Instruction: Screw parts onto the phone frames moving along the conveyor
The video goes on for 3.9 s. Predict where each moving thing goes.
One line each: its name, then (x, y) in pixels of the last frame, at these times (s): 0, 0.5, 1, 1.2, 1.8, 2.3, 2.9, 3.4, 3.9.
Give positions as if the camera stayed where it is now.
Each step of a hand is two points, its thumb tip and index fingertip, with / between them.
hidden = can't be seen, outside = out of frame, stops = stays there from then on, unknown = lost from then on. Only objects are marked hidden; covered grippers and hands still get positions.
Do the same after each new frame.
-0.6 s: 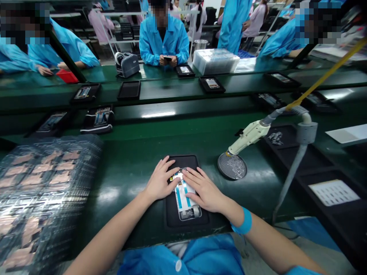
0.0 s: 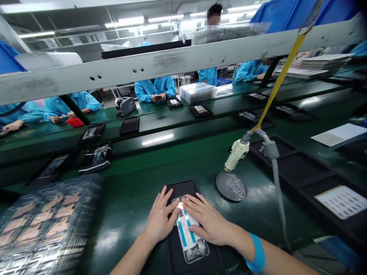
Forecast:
pale green electric screwdriver: (237, 154) (237, 154) (235, 136) (241, 148) (246, 161) (244, 161) (228, 169) (199, 176) (195, 178)
copper-colored cover plate: (182, 205) (195, 194) stops
left hand: (177, 208)/(181, 199) (180, 209)/(183, 199) (189, 197)/(189, 190) (189, 197)/(190, 190) (188, 197)/(189, 189) (185, 201)/(190, 190) (195, 206)/(199, 198) (198, 210)/(201, 199) (199, 210)/(201, 199)
right hand: (190, 230)/(180, 205) (217, 182)/(233, 164) (222, 142)/(229, 137) (225, 149)/(227, 145) (229, 162)/(234, 156) (227, 163)/(233, 156) (212, 170)/(219, 162) (190, 179)/(193, 171) (188, 180)/(191, 174)

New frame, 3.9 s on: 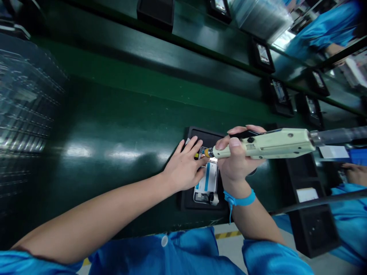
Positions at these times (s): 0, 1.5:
black tray with phone frame: (205, 171) (178, 58)
pale green electric screwdriver: (267, 144) outside
left hand: (204, 169)/(208, 159) (177, 86)/(173, 79)
right hand: (231, 139)/(244, 133) (288, 136)/(291, 132)

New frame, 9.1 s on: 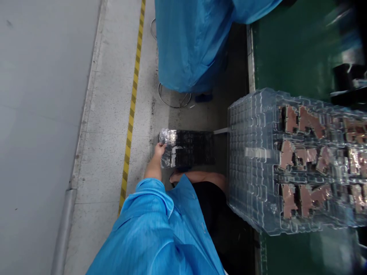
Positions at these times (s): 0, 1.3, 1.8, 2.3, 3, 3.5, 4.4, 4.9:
copper-colored cover plate: hidden hidden (309, 199) outside outside outside outside outside
empty clear plastic tray: (186, 149) (187, 168) (187, 168) hidden hidden hidden hidden hidden
left hand: (165, 141)/(165, 141) (287, 186)/(282, 171) (308, 203)/(311, 188) outside outside outside outside outside

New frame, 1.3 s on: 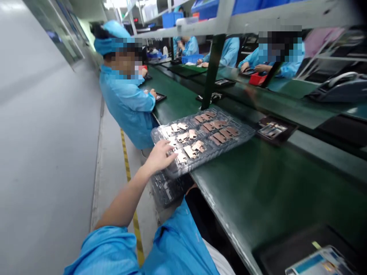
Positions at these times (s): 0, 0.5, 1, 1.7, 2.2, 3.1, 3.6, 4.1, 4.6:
black tray with phone frame: (313, 258) (313, 258) (307, 268) outside stops
copper-colored cover plate: hidden (179, 153) (312, 253) outside (363, 261) (344, 258) (338, 258) (345, 261) (340, 258)
left hand: (175, 154)/(172, 150) (184, 155)/(177, 149) (334, 237)/(310, 226) (341, 241)/(335, 235) (316, 253)/(332, 255) (322, 258)/(354, 259) (323, 264)/(342, 257) (320, 260)/(345, 258) (320, 260)/(347, 260)

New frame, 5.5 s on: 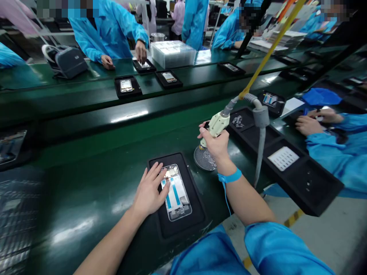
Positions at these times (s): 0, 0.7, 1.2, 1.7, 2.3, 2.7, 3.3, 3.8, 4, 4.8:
pale green electric screwdriver: (216, 127) (226, 127) (225, 127) (226, 127) (225, 127) (234, 132) (187, 150) stops
left hand: (168, 182)/(167, 170) (167, 180)/(167, 169) (167, 180)/(167, 169) (167, 180)/(167, 170) (167, 181)/(167, 170) (169, 182)/(172, 171) (174, 187)/(174, 175) stops
right hand: (200, 127)/(202, 125) (209, 126)/(215, 121) (210, 126)/(214, 120) (210, 127)/(215, 121) (209, 127)/(215, 121) (208, 132)/(213, 125) (163, 156)/(166, 147) (161, 159)/(163, 150) stops

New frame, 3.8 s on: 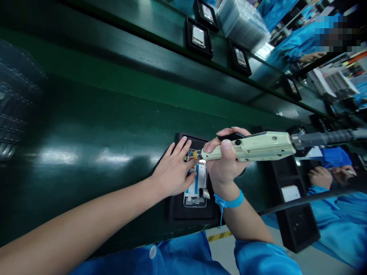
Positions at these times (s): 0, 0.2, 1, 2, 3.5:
black tray with phone frame: (196, 180) (196, 180) (196, 180) (195, 122) (173, 63)
pale green electric screwdriver: (253, 147) (254, 148) (253, 148) (255, 136) (273, 137)
left hand: (195, 173)/(196, 162) (195, 173)/(196, 163) (195, 173)/(197, 162) (179, 147)/(181, 126) (181, 138)/(181, 143)
right hand: (222, 141)/(233, 132) (221, 141)/(232, 132) (225, 142)/(237, 131) (263, 131)/(264, 127) (181, 131)/(171, 127)

